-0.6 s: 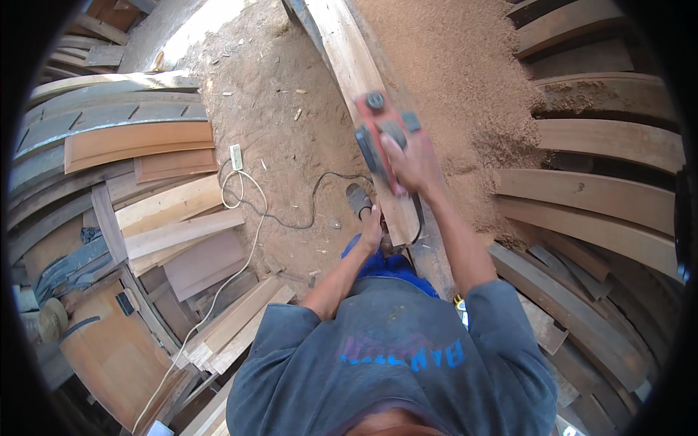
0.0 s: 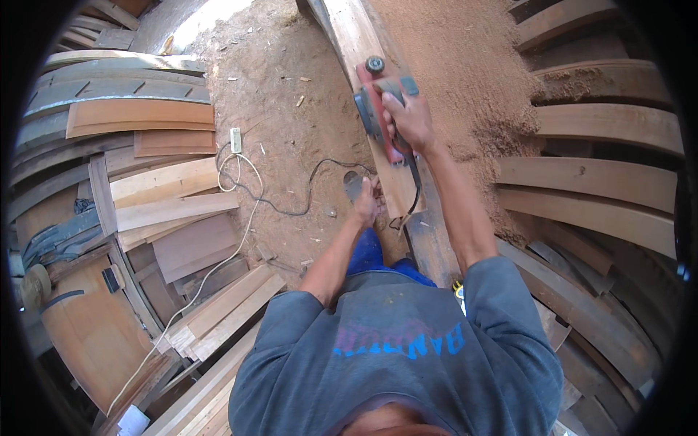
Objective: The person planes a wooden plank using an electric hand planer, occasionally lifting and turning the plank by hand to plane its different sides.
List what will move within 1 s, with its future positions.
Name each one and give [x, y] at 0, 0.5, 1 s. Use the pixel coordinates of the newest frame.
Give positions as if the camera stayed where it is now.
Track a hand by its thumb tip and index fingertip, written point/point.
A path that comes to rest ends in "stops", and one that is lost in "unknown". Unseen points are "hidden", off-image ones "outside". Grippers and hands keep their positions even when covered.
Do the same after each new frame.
red and gray electric hand planer: [384, 107] [407, 217] [365, 72]
left hand: [366, 177]/[384, 176] [356, 184]/[383, 183] [374, 189]/[393, 187]
right hand: [384, 100]/[380, 105] [405, 243]/[406, 233] [360, 54]/[366, 73]

